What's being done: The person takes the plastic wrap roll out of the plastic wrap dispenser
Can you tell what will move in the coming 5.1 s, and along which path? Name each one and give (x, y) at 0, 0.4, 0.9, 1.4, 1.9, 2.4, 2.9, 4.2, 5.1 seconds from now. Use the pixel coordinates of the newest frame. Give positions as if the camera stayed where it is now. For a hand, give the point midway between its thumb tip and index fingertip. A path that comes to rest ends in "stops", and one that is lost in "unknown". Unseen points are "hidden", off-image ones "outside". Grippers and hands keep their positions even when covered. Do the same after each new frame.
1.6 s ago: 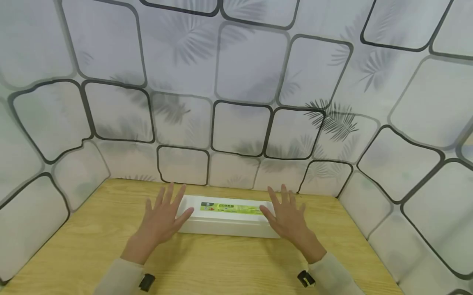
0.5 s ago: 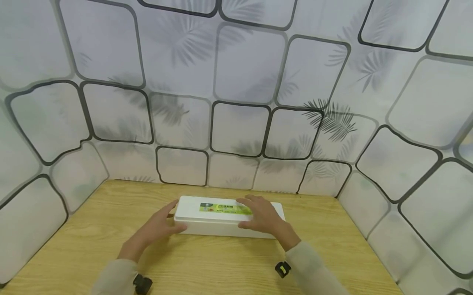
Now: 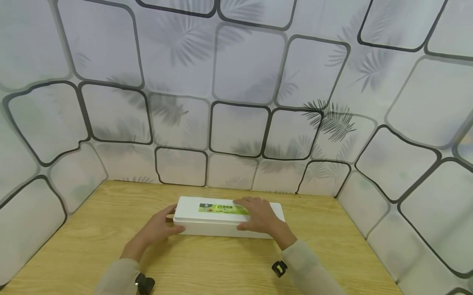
white dispenser lid with green label: (228, 210) (229, 210) (229, 210) (229, 211) (235, 213) (247, 212) (254, 210) (275, 206) (288, 206)
right hand: (234, 214) (233, 214) (232, 215) (232, 217) (237, 220) (250, 220) (255, 217) (276, 212) (288, 209)

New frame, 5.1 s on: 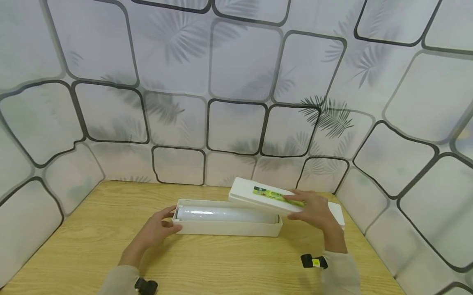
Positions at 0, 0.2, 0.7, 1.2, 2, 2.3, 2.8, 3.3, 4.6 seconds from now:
white dispenser lid with green label: (285, 202) (288, 202) (294, 202) (299, 203) (307, 204) (309, 205) (312, 207) (315, 209) (320, 215)
right hand: (285, 205) (288, 206) (293, 206) (298, 207) (305, 208) (307, 208) (310, 210) (313, 212) (318, 218)

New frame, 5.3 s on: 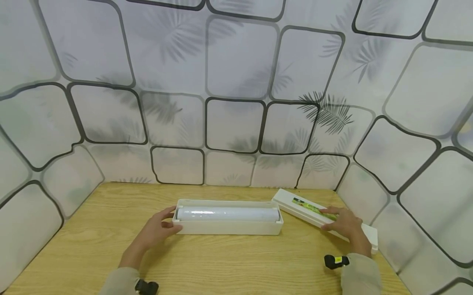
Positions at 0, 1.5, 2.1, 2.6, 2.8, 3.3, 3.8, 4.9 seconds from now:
right hand: (320, 219) (321, 217) (322, 217) (319, 212) (314, 211) (303, 212) (292, 210) (281, 210)

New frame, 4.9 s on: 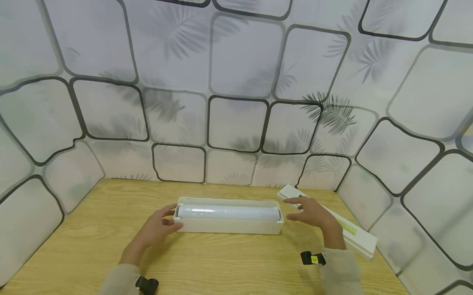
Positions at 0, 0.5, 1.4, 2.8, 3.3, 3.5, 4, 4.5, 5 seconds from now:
right hand: (283, 210) (274, 206) (260, 207) (250, 213) (246, 213) (244, 213) (241, 213) (238, 213) (233, 212)

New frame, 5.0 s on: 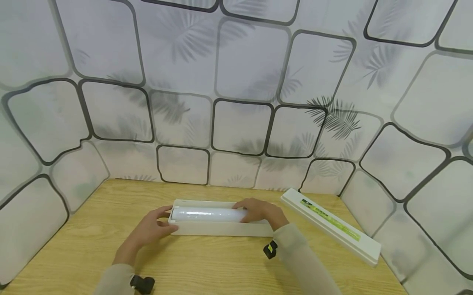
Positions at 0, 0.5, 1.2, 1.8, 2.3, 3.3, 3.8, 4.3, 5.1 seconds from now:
plastic wrap roll: (222, 215) (222, 215) (224, 210) (243, 200) (262, 200) (294, 205) (303, 205) (307, 208) (302, 218)
right hand: (236, 215) (234, 214) (237, 208) (255, 202) (274, 201) (305, 209) (312, 209) (315, 212) (308, 219)

